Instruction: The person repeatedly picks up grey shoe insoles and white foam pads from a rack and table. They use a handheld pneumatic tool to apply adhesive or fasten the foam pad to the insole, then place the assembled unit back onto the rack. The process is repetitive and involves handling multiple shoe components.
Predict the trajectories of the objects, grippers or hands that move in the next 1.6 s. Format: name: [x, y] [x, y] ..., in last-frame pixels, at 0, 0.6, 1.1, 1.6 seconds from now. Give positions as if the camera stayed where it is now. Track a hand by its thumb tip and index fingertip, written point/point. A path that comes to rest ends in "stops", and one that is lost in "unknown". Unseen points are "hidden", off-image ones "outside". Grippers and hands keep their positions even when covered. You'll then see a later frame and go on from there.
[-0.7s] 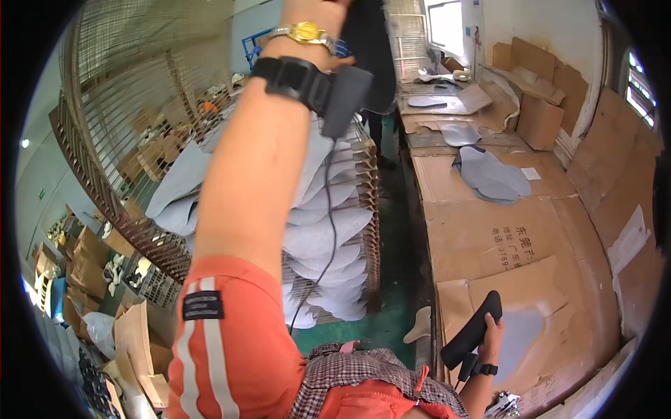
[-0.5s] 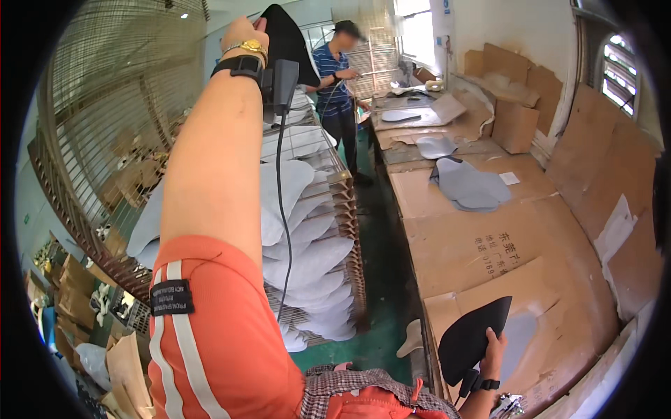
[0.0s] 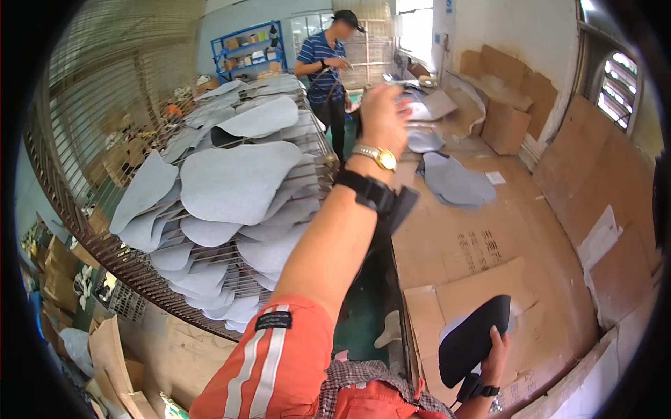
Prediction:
grey and black shoe insole piece: [363, 117] [468, 345] [471, 345] [474, 346]
grey and black shoe insole piece: [473, 339] [465, 352] [469, 346] [471, 342]
left hand: [397, 91]/[394, 89] [477, 342]/[483, 330] [470, 359]/[473, 347] [448, 338]/[456, 323]
right hand: [495, 329]/[493, 322] [499, 346]/[495, 343] [479, 358]/[480, 353] [488, 366]/[491, 358]

